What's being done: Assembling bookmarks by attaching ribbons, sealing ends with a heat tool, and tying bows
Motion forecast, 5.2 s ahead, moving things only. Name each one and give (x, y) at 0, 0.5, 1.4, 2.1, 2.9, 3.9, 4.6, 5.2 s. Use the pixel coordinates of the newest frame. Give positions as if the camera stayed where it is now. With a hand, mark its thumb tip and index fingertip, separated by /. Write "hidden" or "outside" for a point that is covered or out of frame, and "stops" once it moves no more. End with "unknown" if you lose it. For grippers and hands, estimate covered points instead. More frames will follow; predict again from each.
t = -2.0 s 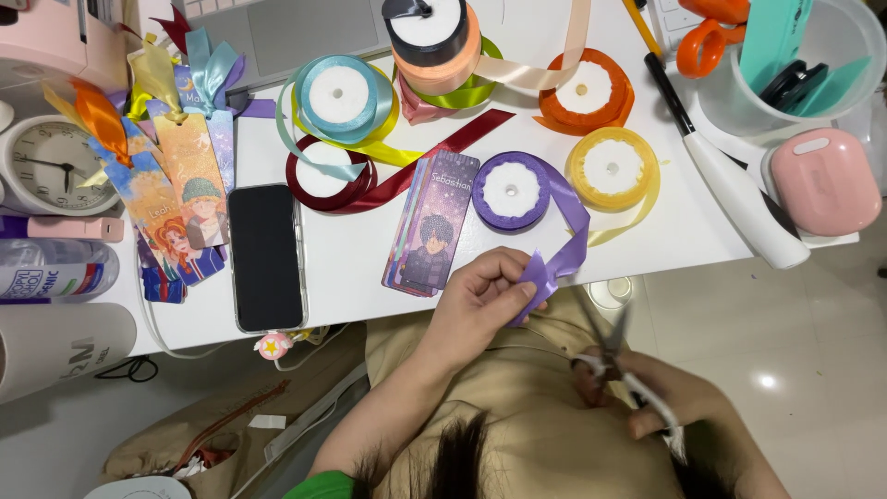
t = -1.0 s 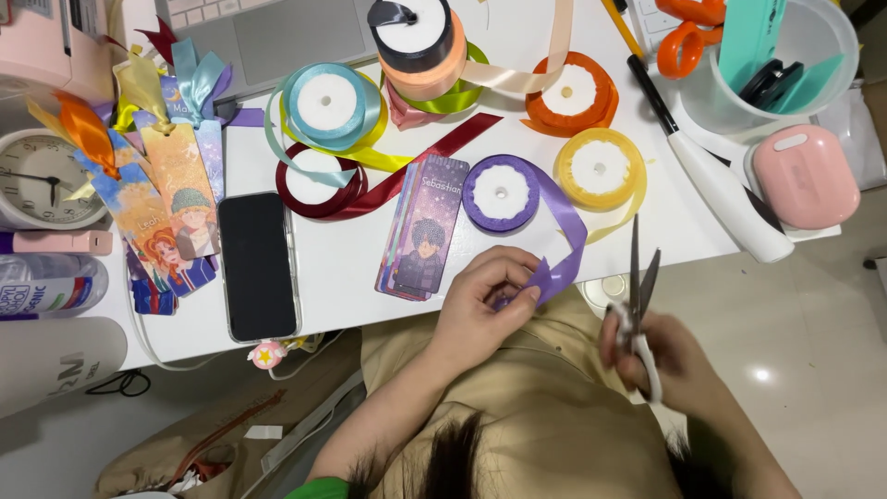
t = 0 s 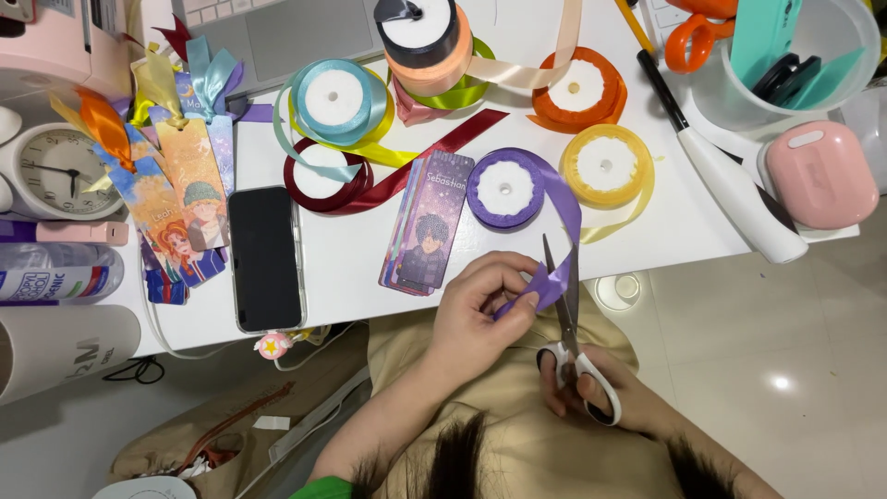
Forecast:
white and black handled scissors: (570, 333) (572, 317) (569, 311) (569, 309) (565, 310) (573, 310) (635, 285) (677, 213)
left hand: (533, 297)/(525, 307) (545, 296)/(540, 304) (548, 295)/(543, 302) (546, 294)/(542, 302) (542, 289)/(536, 298) (536, 288)/(528, 299) (537, 288)/(527, 281) (530, 298)/(517, 289)
right hand: (585, 379)/(554, 394) (581, 362)/(549, 378) (577, 353)/(554, 372) (577, 351)/(554, 366) (567, 351)/(557, 371) (577, 351)/(554, 366) (612, 333)/(631, 322) (667, 255)/(723, 267)

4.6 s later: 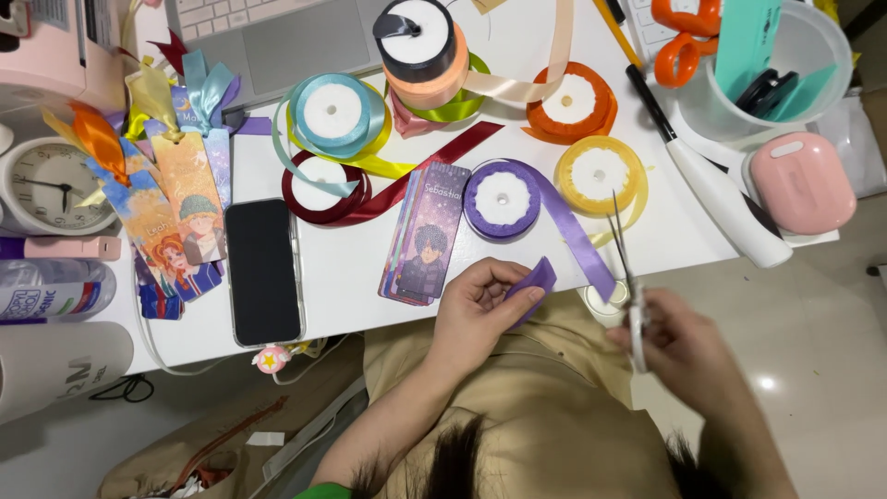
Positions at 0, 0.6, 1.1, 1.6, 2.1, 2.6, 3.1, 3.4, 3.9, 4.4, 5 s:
white and black handled scissors: (631, 288) (668, 218) (676, 210) (639, 189) stops
white lighter with long black nozzle: (708, 182) (708, 182) (708, 182) (708, 182) (675, 173) (670, 328) (566, 364) (570, 353) (577, 352) stops
purple satin ribbon piece: (534, 284) (524, 297) (504, 294) (508, 293) (483, 292) (467, 282) (472, 281) (480, 287) (488, 288) (490, 291) (497, 293)
left hand: (538, 293)/(527, 286) (530, 303)/(518, 294) (512, 302)/(495, 294) (517, 299)/(499, 292) (492, 298)/(473, 289) (474, 285)/(455, 280) (479, 286)/(461, 280) (493, 295)/(476, 270) (504, 299)/(480, 282) (502, 297)/(484, 289) (509, 306)/(487, 289)
right hand: (609, 336)/(628, 324) (660, 258)/(713, 269) (675, 247)/(717, 261) (630, 230)/(666, 222) (696, 195)/(708, 150) (632, 333)/(637, 306) (583, 377)/(546, 343) (577, 358)/(552, 343) (574, 358)/(557, 348) (571, 363)/(556, 353) (578, 361)/(561, 354)

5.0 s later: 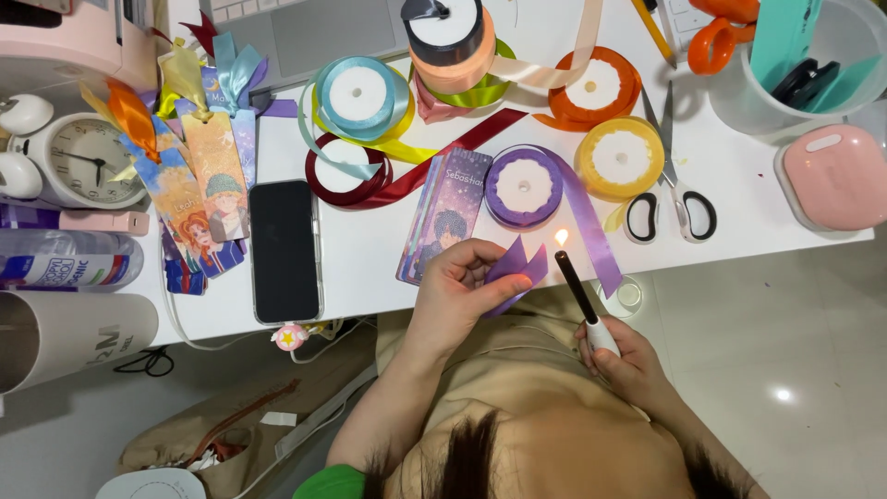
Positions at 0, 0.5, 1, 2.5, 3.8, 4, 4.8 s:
white lighter with long black nozzle: (600, 337) (598, 337) (596, 339) (671, 276) (606, 327) (605, 330) (601, 334)
purple satin ribbon piece: (516, 270) (518, 271) (515, 269) (570, 292) (533, 260) stops
left hand: (527, 284)/(506, 266) (531, 285)/(512, 269) (527, 281)/(509, 264) (575, 292)/(574, 274) (533, 261)/(529, 254) stops
right hand: (595, 347)/(577, 340) (593, 347)/(576, 339) (592, 351)/(572, 344) (592, 291)/(630, 258) (603, 340)/(585, 331) (601, 341)/(584, 331) (597, 347)/(580, 336)

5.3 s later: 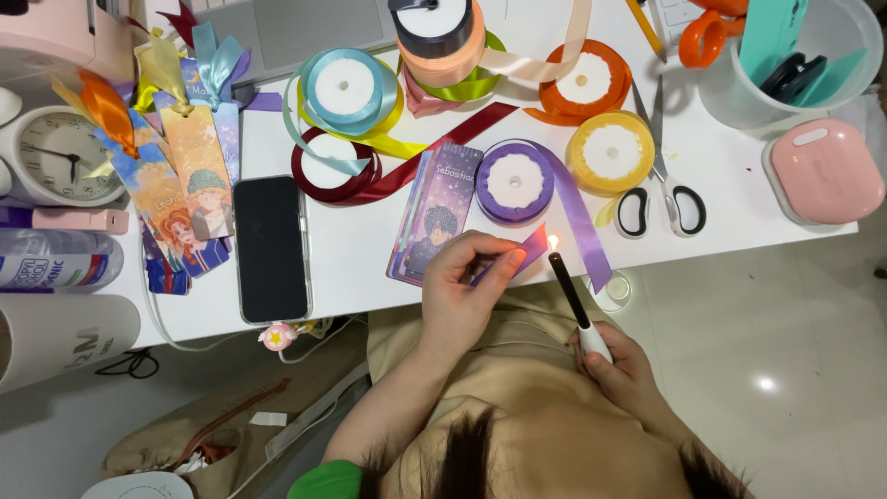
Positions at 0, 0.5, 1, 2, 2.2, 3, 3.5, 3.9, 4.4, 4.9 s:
white lighter with long black nozzle: (592, 340) (694, 290) (720, 206) (711, 200) stops
purple satin ribbon piece: (524, 252) (515, 243) (484, 241) (625, 278) (632, 276) (543, 283) (531, 281) (512, 284) (501, 280) (512, 281)
left hand: (517, 254)/(516, 254) (506, 249)/(504, 243) (479, 243)/(474, 224) (545, 316)/(546, 299) (512, 308)/(509, 294) (522, 272)/(471, 218) (541, 288)/(523, 256) (506, 254)/(499, 245) (489, 238)/(482, 233) (499, 242)/(496, 239)
right hand: (589, 351)/(571, 346) (678, 318)/(712, 273) (727, 251)/(758, 212) (737, 229)/(731, 225) (782, 215)/(773, 210) (566, 290)/(571, 282) (540, 281)/(550, 271) (518, 328)/(517, 299) (516, 337)/(515, 333) (522, 320)/(517, 311)

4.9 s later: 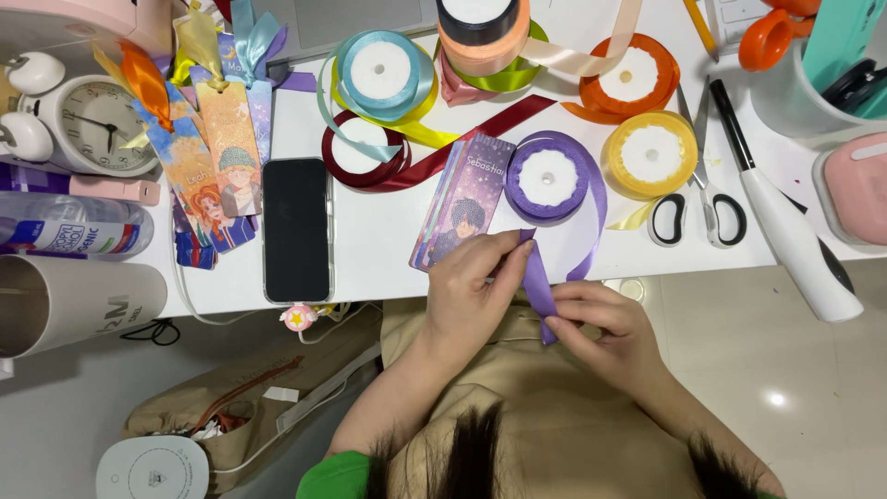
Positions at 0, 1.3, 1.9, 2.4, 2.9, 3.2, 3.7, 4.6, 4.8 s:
purple satin ribbon piece: (538, 284) (631, 286) (654, 251) (609, 253) (592, 284) (581, 266) (588, 255) (610, 270) (619, 266)
purple Sebastian character bookmark: (474, 202) (435, 195) (544, 297) (524, 341) (526, 327) (531, 310) (541, 317) (566, 295) (568, 303)
left hand: (529, 244)/(526, 241) (419, 206)/(402, 176) (528, 316)/(531, 261) (555, 298)/(554, 278) (550, 285)/(544, 280) (557, 285)/(553, 279) (566, 296)/(564, 280) (578, 299)/(584, 294) (569, 294)/(580, 277)
right hand: (545, 323)/(540, 314) (586, 320)/(594, 312) (598, 258)/(614, 254) (573, 284)/(580, 271) (566, 317)/(572, 307) (556, 298)/(562, 287) (570, 290)/(590, 273) (593, 307)/(607, 279) (595, 299)/(616, 274)

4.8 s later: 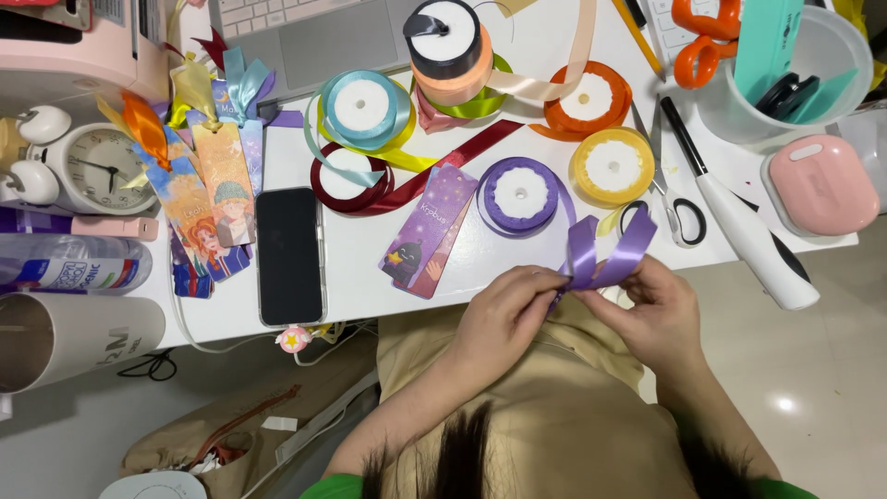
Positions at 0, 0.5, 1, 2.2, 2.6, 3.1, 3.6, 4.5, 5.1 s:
purple satin ribbon piece: (600, 263) (587, 251) (582, 251) (575, 266) (555, 264) (556, 268) (563, 280) (548, 305) (547, 275)
purple Sebastian character bookmark: (553, 299) (521, 327) (519, 331) (519, 351) (524, 352) (524, 353) (533, 359) (522, 364) (527, 301)
left hand: (555, 292)/(564, 276) (537, 292)/(534, 255) (533, 293)/(532, 255) (531, 297)/(505, 292) (529, 300)/(522, 293) (527, 301)/(531, 295) (519, 310)/(527, 308) (516, 291)/(520, 284) (517, 275)/(497, 223)
right hand: (582, 298)/(599, 272) (561, 280)/(588, 254) (546, 283)/(574, 255) (544, 301)/(573, 255) (547, 300)/(572, 253) (543, 311)/(548, 288) (552, 322)/(555, 294) (555, 324)/(570, 312) (552, 293)/(556, 283)

